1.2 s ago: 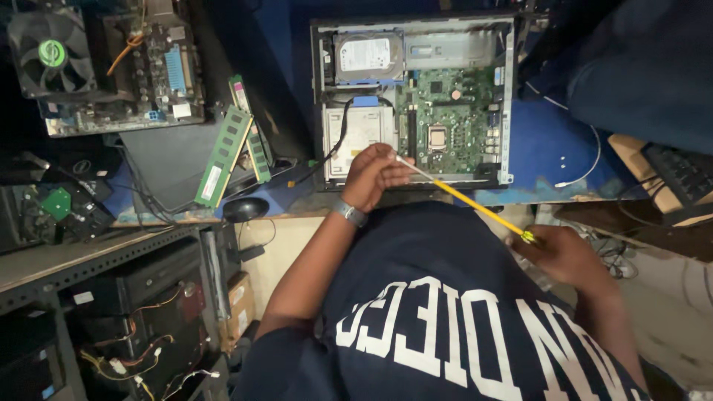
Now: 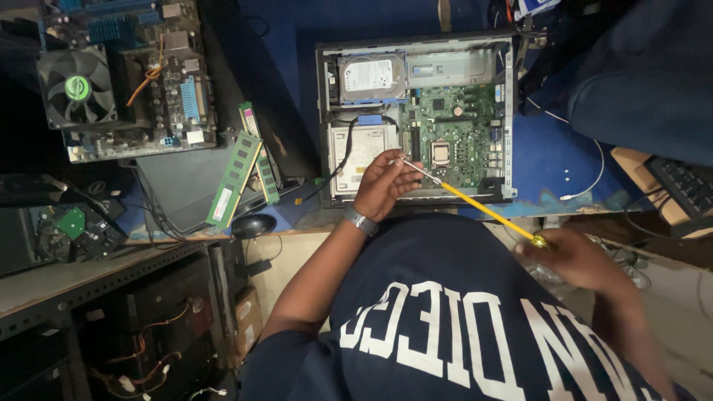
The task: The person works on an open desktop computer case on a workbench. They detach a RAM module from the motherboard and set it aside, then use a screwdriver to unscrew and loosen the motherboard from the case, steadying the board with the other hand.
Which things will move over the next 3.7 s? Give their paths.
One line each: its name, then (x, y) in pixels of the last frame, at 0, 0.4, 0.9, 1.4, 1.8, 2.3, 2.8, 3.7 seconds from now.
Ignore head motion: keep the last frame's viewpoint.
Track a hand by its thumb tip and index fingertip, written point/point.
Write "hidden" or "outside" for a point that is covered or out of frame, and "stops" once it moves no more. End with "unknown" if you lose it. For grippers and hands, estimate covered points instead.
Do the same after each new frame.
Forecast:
long yellow screwdriver: (485, 209) (483, 208) (532, 191) (539, 154) (476, 89) (460, 93) (456, 94) (436, 94)
left hand: (397, 161)/(404, 157) (395, 160)/(400, 154) (394, 138)/(401, 132) (422, 134)/(420, 126) (438, 112)/(446, 100) (432, 116)/(436, 108) (429, 116)/(432, 109) (435, 109)/(433, 94)
right hand: (516, 250)/(526, 261) (530, 240)/(531, 244) (610, 243)/(618, 233) (563, 175)/(569, 156) (480, 92)/(483, 69) (461, 92)/(462, 70) (455, 92)/(456, 69) (415, 101)/(440, 72)

